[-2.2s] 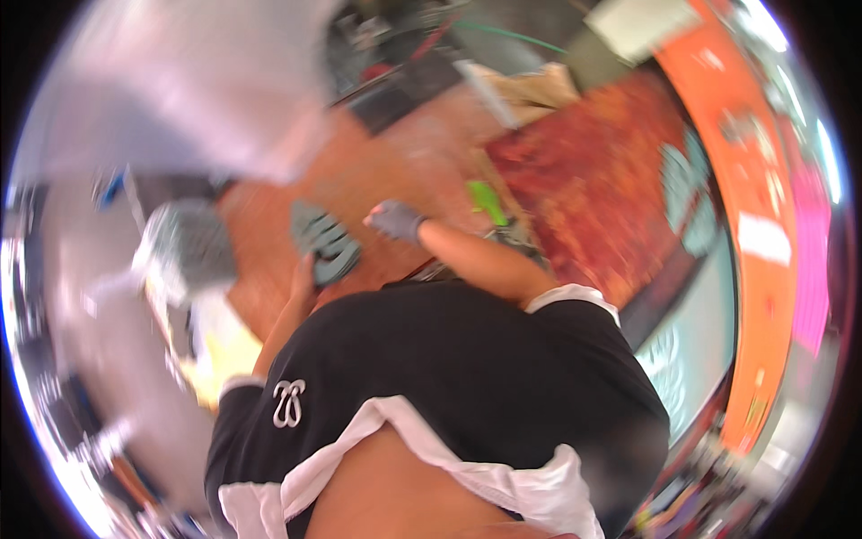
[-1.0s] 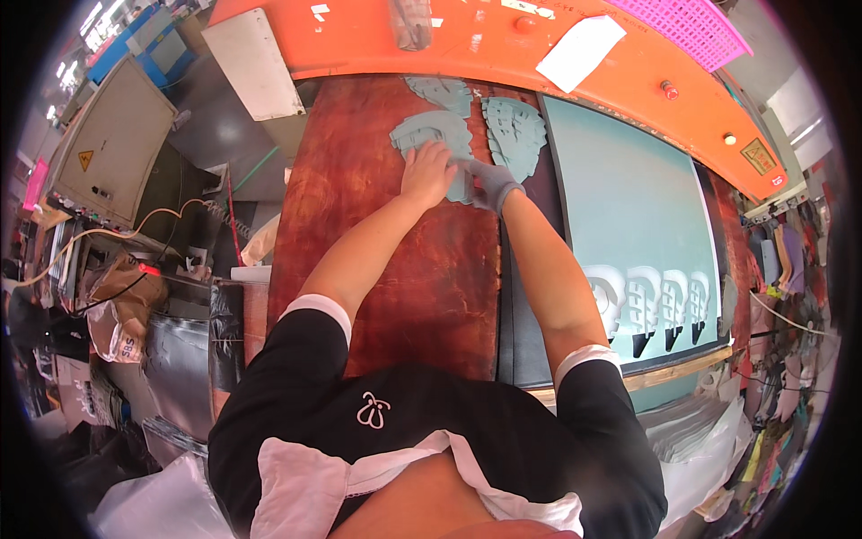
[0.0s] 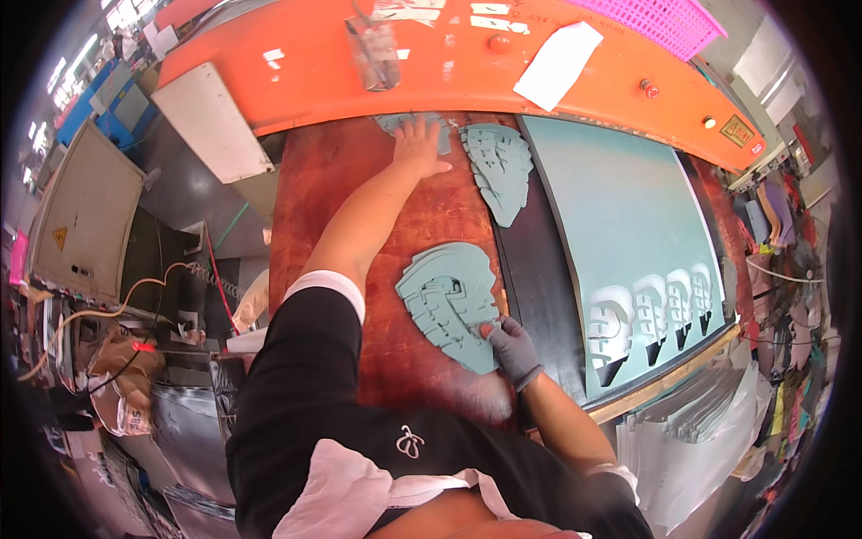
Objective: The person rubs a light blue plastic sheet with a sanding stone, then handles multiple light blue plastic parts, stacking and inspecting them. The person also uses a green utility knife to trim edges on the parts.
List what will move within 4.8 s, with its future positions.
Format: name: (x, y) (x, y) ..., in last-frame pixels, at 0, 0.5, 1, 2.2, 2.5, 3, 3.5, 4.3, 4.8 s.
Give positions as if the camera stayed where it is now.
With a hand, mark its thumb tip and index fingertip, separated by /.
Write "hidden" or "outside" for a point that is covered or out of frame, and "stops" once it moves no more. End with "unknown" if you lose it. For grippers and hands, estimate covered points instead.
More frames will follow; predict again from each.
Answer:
stack of light blue cut plastic parts: (451, 300) (451, 301) (474, 330) (407, 339) (399, 348) (393, 371) (388, 379) (430, 339) (431, 381)
stack of light blue cut plastic parts: (415, 131) (406, 129) (366, 280) hidden hidden hidden hidden hidden hidden
left hand: (446, 165)/(432, 124) (408, 154)/(417, 141) (381, 331)/(387, 306) (399, 305)/(389, 284) (385, 321)/(379, 288) (377, 335)/(375, 301) (372, 372)/(341, 306) (434, 371)/(431, 342) (428, 385)/(426, 363)
right hand: (482, 326)/(481, 323) (479, 327)/(477, 320) (501, 315)/(498, 298) (435, 368)/(455, 341) (429, 373)/(454, 336) (414, 384)/(428, 352) (428, 397)/(425, 357) (446, 337)/(453, 296) (463, 321)/(447, 319)

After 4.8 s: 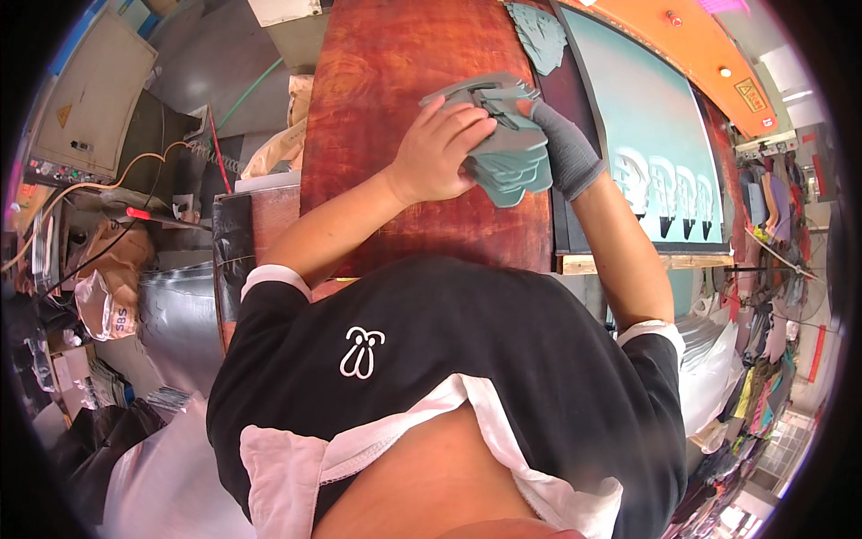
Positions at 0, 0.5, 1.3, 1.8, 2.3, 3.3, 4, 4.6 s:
stack of light blue cut plastic parts: (498, 137) (490, 162) (478, 179) (458, 186) (452, 172) (459, 173) (459, 128) (448, 154)
left hand: (478, 170)/(494, 122) (460, 172)/(484, 128) (451, 123)/(453, 112) (438, 126)/(432, 110) (422, 125)/(427, 110) (448, 175)/(437, 125) (440, 126)/(445, 81) (354, 129)/(456, 119)
right hand: (524, 100)/(503, 108) (509, 185)/(510, 118) (489, 190)/(493, 142) (474, 190)/(466, 130) (461, 172)/(453, 124) (468, 175)/(461, 134) (464, 128)/(465, 89) (480, 153)/(460, 112)

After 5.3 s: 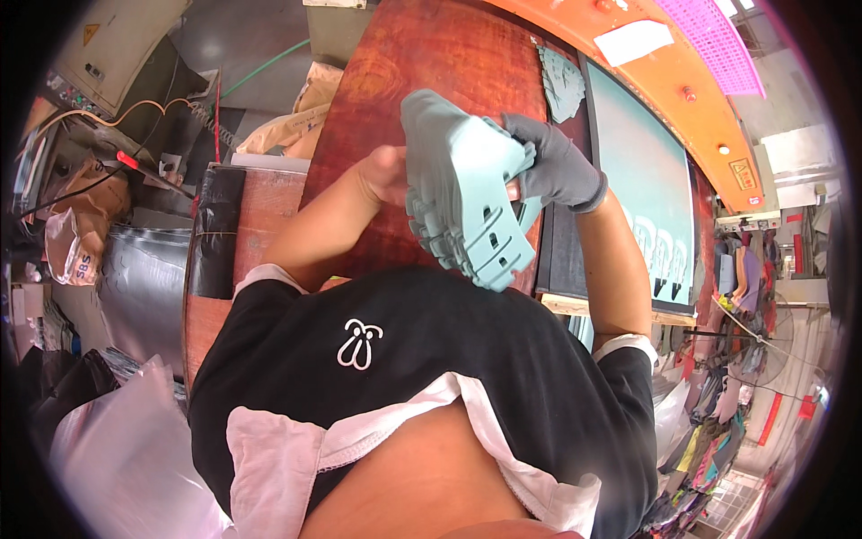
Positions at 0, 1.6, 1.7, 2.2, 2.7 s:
stack of light blue cut plastic parts: (467, 185) (473, 169) (475, 170) (464, 191) (461, 228)
left hand: (376, 151)/(484, 142) (475, 223)/(522, 171) (478, 220)/(519, 170) (473, 234)/(502, 181) (458, 271)/(499, 224)
right hand: (500, 199)/(474, 144) (490, 199)/(518, 164) (486, 199)/(517, 165) (489, 221)/(514, 183) (474, 240)/(478, 181)

